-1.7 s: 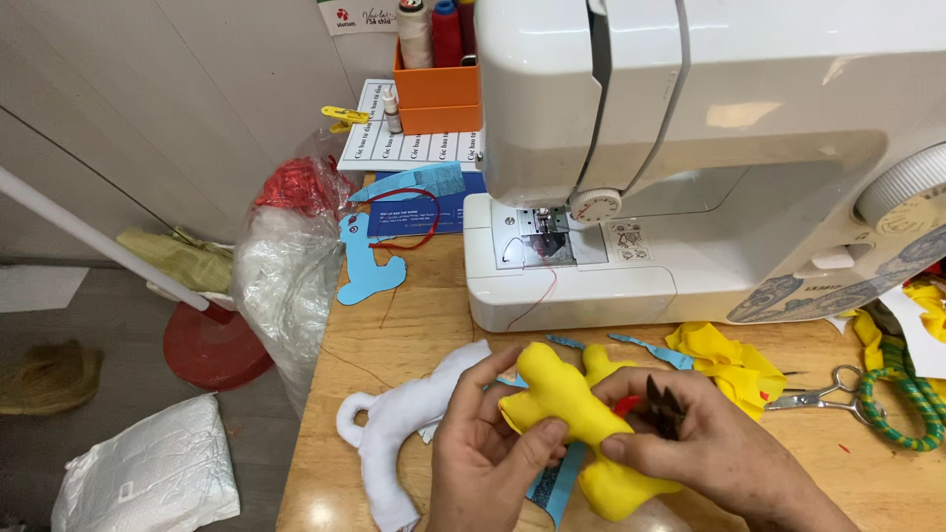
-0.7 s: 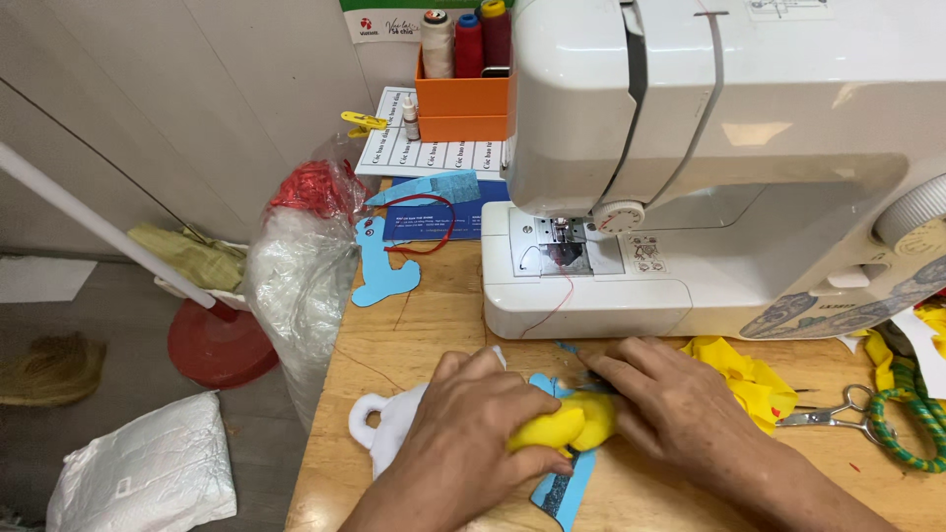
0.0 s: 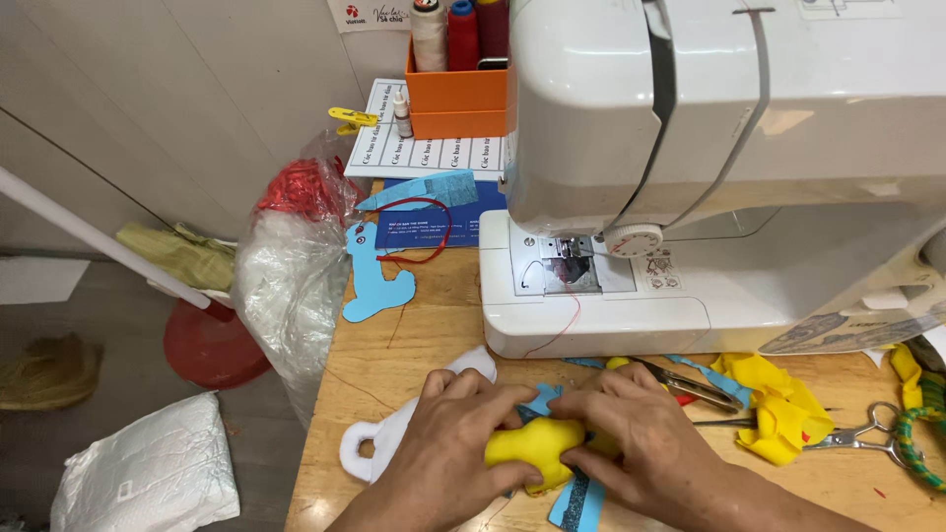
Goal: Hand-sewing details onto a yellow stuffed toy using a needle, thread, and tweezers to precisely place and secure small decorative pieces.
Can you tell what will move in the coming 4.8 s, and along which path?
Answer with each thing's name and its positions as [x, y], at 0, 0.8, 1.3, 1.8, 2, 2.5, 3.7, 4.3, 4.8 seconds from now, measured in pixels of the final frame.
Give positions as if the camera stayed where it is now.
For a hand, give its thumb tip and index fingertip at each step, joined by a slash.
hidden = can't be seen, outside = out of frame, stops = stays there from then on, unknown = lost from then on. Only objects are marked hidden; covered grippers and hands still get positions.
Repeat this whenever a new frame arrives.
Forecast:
hand sewing needle: hidden hidden hidden hidden hidden hidden [557, 403] [624, 374] [612, 385]
left hand: [539, 484]/[538, 399] [434, 286]/[430, 274] outside outside outside outside [529, 371]/[524, 371] [538, 357]/[537, 366] [575, 382]/[569, 389]
right hand: [563, 449]/[551, 414] [585, 424]/[565, 410] [570, 413]/[557, 402] [556, 409]/[547, 401] [555, 419]/[542, 408] [571, 432]/[543, 412] [563, 421]/[562, 394] [630, 379]/[632, 382] [616, 394]/[618, 388]

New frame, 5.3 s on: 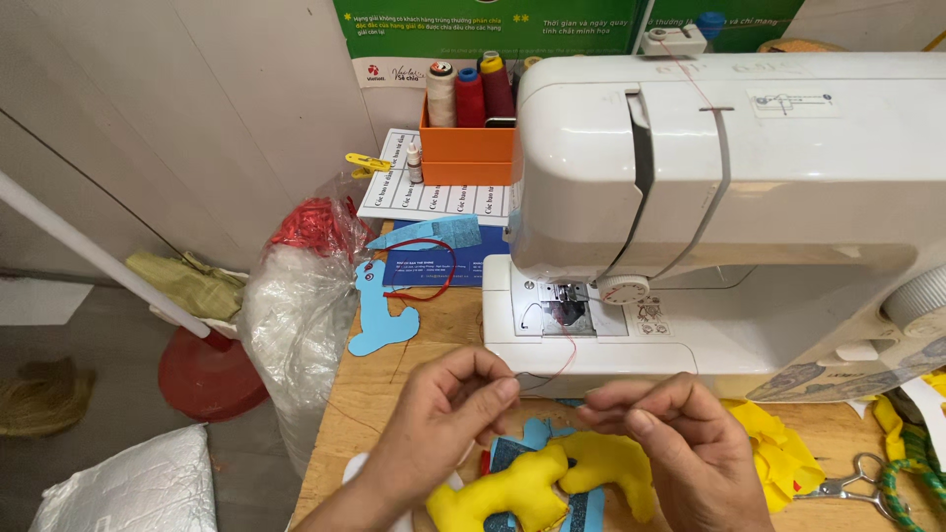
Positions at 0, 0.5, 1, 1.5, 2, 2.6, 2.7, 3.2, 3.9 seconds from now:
short piece of black thread: [540, 380] [434, 362] stops
red thread cone with blue core: [470, 99] [470, 99] [469, 100] [468, 100] [453, 97] [458, 96] [463, 95] [473, 103] [431, 272]
left hand: [515, 385]/[509, 394] [444, 176]/[426, 163] [495, 83]/[482, 63] [480, 101]/[479, 71] [447, 108]/[453, 75] [463, 97]/[458, 71] [471, 96]/[465, 72] [485, 103]/[472, 76] [398, 261]/[395, 214]
right hand: [638, 416]/[641, 421] [659, 393]/[660, 394] [642, 389]/[644, 394] [635, 393]/[639, 397] [632, 399]/[631, 402] [627, 400]/[628, 405] [629, 395]/[627, 400] [636, 394]/[635, 399] [618, 442]/[611, 442]

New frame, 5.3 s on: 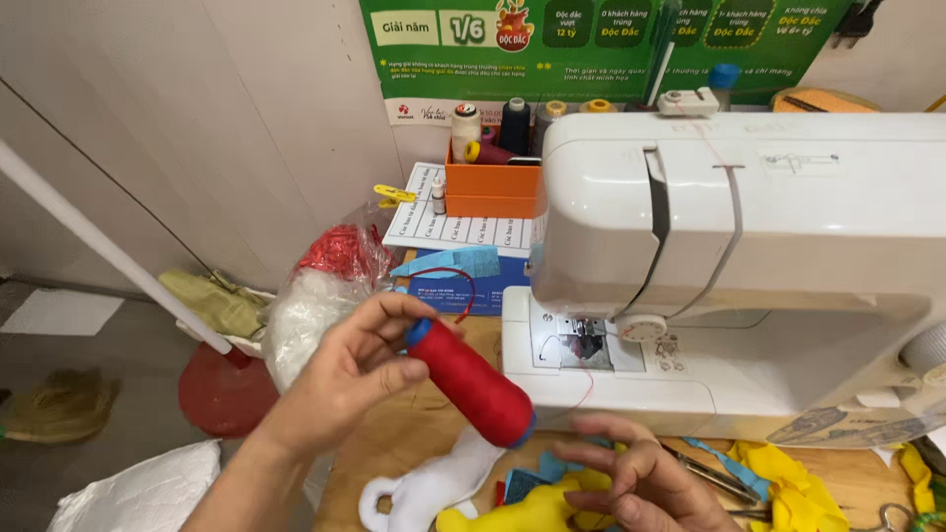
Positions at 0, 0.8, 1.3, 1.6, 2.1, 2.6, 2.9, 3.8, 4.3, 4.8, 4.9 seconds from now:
red thread cone with blue core: [473, 384] [587, 527] [645, 524] [659, 520] [656, 525] outside outside outside [672, 525] outside outside
left hand: [430, 365]/[436, 316] outside [446, 412]/[433, 399] [436, 405]/[441, 372] outside outside outside outside outside outside outside
right hand: [618, 504]/[618, 501] outside outside outside outside outside outside outside outside outside outside

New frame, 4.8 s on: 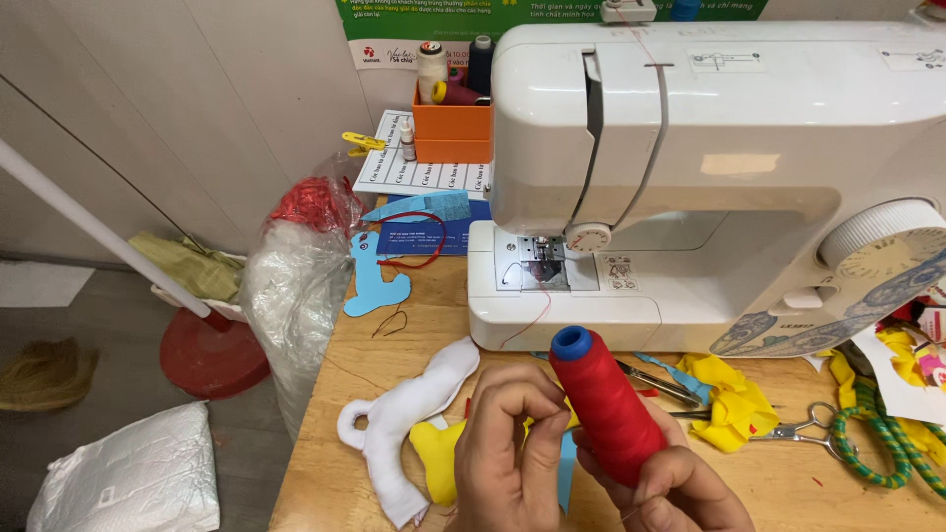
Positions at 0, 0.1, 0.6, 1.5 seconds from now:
hand sewing needle: [639, 505] [659, 494] [660, 493] [704, 488]
red thread cone with blue core: [608, 406] [604, 407] [607, 404] [645, 405]
left hand: [555, 409]/[554, 420] [552, 409]/[551, 422] [582, 411]/[556, 393] [572, 399]/[574, 394]
right hand: [643, 496]/[642, 506] [648, 491]/[646, 497] [668, 479]/[661, 486] [722, 467]/[705, 474]

